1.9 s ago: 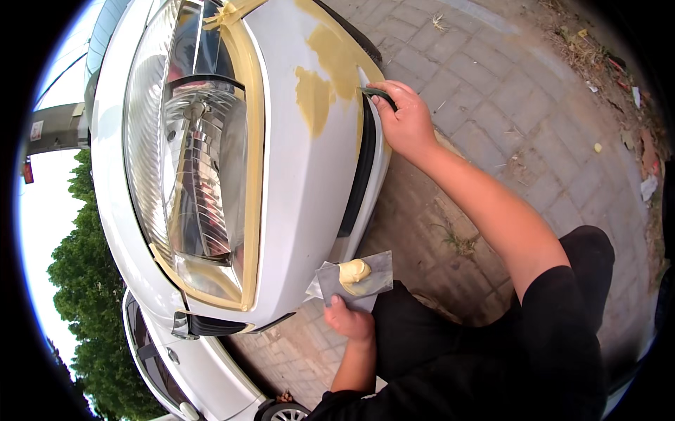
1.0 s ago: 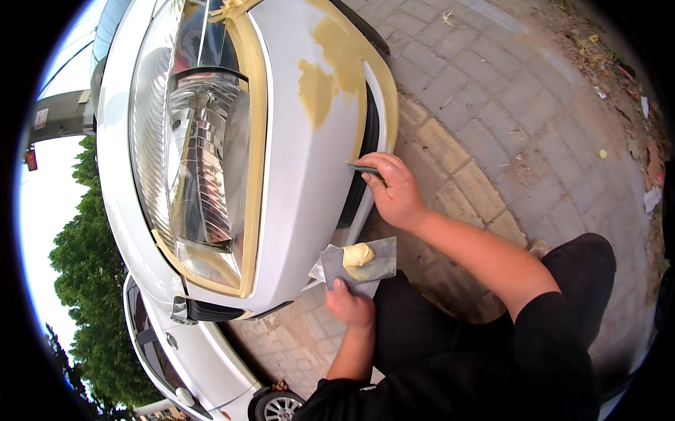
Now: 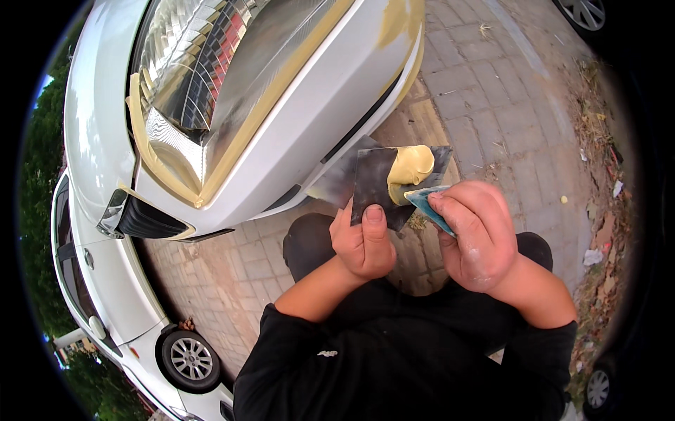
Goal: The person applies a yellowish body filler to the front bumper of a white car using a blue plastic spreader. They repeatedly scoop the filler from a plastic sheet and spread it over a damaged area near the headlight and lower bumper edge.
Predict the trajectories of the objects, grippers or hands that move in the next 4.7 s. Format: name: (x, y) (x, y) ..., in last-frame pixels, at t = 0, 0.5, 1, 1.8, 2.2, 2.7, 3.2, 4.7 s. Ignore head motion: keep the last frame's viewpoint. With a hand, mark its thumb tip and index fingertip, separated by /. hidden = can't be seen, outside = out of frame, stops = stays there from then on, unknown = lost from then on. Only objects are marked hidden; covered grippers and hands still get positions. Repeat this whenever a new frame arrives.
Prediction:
blue plastic spreader: (427, 206) (428, 204) (414, 208) (443, 65) (421, 49) (404, 83) (417, 48) (437, 36)
grey mixing sheets with yellow filler: (395, 181) (405, 186) (402, 173) (367, 216) (362, 218) (369, 216) (365, 216) (361, 218)
left hand: (376, 211)/(383, 179) (392, 217)/(389, 182) (377, 199)/(394, 188) (339, 207)/(353, 198) (335, 209)/(348, 198) (341, 208)/(355, 200) (335, 209)/(349, 196) (327, 210)/(342, 194)
right hand: (444, 221)/(438, 197) (438, 212)/(437, 193) (435, 225)/(424, 200) (446, 61)/(446, 53) (420, 53)/(422, 39) (405, 88)/(408, 74) (417, 51)/(414, 40) (435, 37)/(433, 25)

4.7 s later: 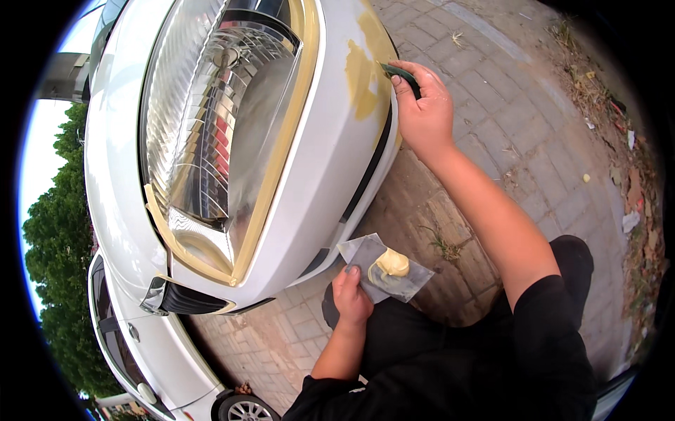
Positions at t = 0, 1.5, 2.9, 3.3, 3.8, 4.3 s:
blue plastic spreader: (402, 77) (389, 117) (409, 88) (400, 98) (382, 153) (407, 85)
grey mixing sheets with yellow filler: (386, 269) (383, 275) (381, 279) (378, 281) (383, 279) hidden
left hand: (352, 269)/(364, 251) (346, 273)/(358, 257) (338, 275)/(352, 259) (333, 278)/(349, 263) (339, 274)/(354, 259) unknown
right hand: (400, 78)/(395, 67) (387, 121)/(382, 109) (406, 90)/(405, 78) (396, 100)/(396, 89) (379, 157)/(379, 143) (407, 88)/(402, 77)

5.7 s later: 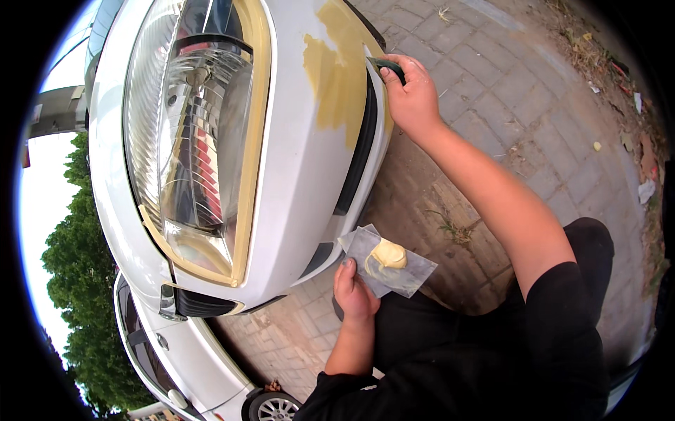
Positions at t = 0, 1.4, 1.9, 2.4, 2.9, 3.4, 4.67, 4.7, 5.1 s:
blue plastic spreader: (387, 66) (357, 165) (377, 53) (356, 162) (439, 149) (460, 156) (468, 126) (466, 131) (458, 148)
grey mixing sheets with yellow filler: (388, 262) (387, 262) (389, 260) (391, 258) (440, 235) (440, 221) (437, 220) (439, 221) (435, 227)
left hand: (348, 261)/(360, 244) (346, 261)/(358, 244) (346, 258)/(358, 241) (349, 256)/(363, 239) (376, 236)/(406, 210) (383, 218)/(417, 194) (382, 220)/(398, 206) (384, 221)/(400, 209) (384, 226)/(403, 213)
right hand: (388, 68)/(385, 60) (359, 168)/(356, 154) (376, 57)/(373, 49) (360, 167)/(354, 155) (455, 153)/(443, 129) (470, 172)/(467, 131) (490, 129)/(479, 103) (488, 134)/(476, 106) (476, 155)/(468, 124)

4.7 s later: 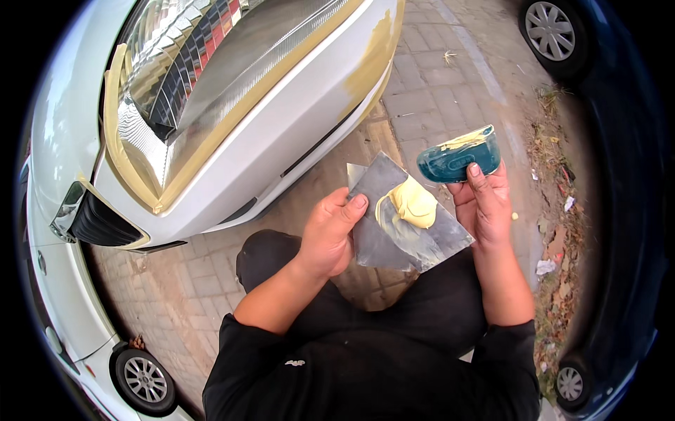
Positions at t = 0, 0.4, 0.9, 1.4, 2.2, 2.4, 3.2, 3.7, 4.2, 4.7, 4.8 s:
blue plastic spreader: (459, 157) (448, 165) (442, 192) (438, 186) (423, 199) (455, 194) (441, 208) (440, 181) (463, 164) (497, 156) (505, 157)
grey mixing sheets with yellow filler: (408, 215) (404, 218) (409, 221) (407, 226) (425, 273) (423, 266) (437, 288) (422, 252) (421, 228) (414, 227) (406, 226)
left hand: (357, 196)/(374, 191) (358, 200)/(377, 195) (362, 207)/(379, 199) (356, 216)/(375, 203) (385, 234)/(407, 233) (384, 236)/(404, 233) (407, 249)/(426, 253) (383, 221)/(403, 217) (379, 207)/(398, 203) (376, 205)/(396, 203) (368, 204)/(390, 202)
right hand: (475, 167)/(476, 145) (460, 177)/(464, 153) (416, 222)/(423, 182) (428, 207)/(431, 174) (427, 208)/(429, 190) (458, 193)/(473, 187) (432, 206)/(454, 202) (432, 191)/(433, 175) (477, 167)/(473, 149) (513, 160)/(508, 147) (521, 160)/(515, 149)

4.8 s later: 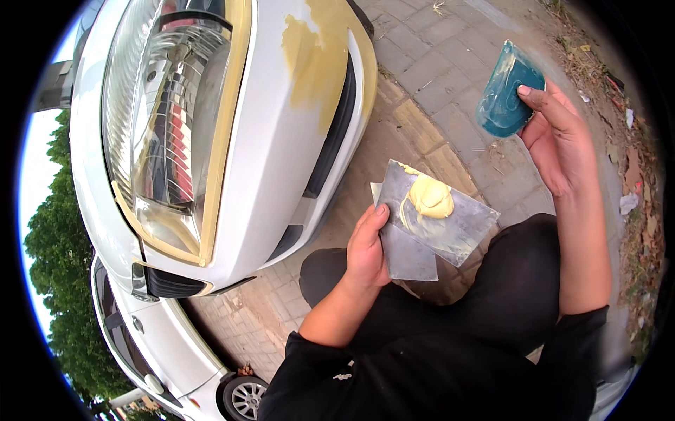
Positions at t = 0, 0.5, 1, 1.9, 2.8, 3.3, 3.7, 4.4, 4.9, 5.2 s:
blue plastic spreader: (509, 92) (520, 98) (436, 181) (423, 209) (377, 92) (379, 82) (370, 111) (367, 124) (374, 87) (381, 86)
grey mixing sheets with yellow filler: (431, 215) (384, 183) (393, 179) (361, 194) (299, 315) (293, 313) stops
left hand: (381, 205)/(406, 194) (346, 195)/(362, 179) (358, 201)/(366, 175) (322, 219)/(330, 197) (280, 298)/(296, 288) (274, 294)/(289, 291) (272, 292)/(287, 293) (272, 291)/(286, 291) (275, 293)/(287, 296) (272, 294)/(284, 297)
right hand: (529, 87)/(519, 76) (523, 96)/(516, 83) (466, 195)/(451, 170) (448, 210)/(427, 192) (380, 98)/(376, 85) (383, 87)/(378, 75) (376, 112)/(369, 103) (380, 126)/(367, 115) (377, 92)/(371, 84) (384, 91)/(379, 83)

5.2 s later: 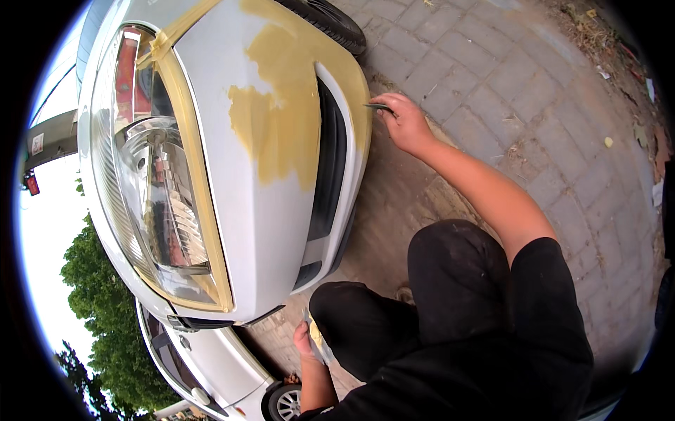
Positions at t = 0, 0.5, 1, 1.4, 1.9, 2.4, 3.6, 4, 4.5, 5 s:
blue plastic spreader: (379, 106) (379, 121) (372, 112) (359, 73) (365, 64) (368, 111) (371, 112) (387, 167) (421, 243) (427, 263)
grey mixing sheets with yellow filler: (316, 337) (316, 337) (316, 334) (316, 335) (316, 331) (318, 328) (316, 337) (329, 328) (368, 241) (383, 249)
left hand: (300, 319)/(311, 321) (300, 317)/(310, 322) (300, 316)/(310, 321) (300, 316)/(310, 320) (299, 316)/(310, 315) (300, 313)/(312, 308) (300, 318)/(310, 325) (306, 317)/(317, 306) (332, 262)/(339, 238) (350, 278)/(351, 248)
right hand: (383, 111)/(375, 103) (381, 122)/(373, 114) (375, 113)/(367, 105) (360, 77)/(354, 69) (365, 70)/(357, 61) (373, 114)/(363, 108) (373, 115)/(367, 108) (389, 171)/(381, 165) (441, 246)/(417, 232) (455, 272)/(431, 259)

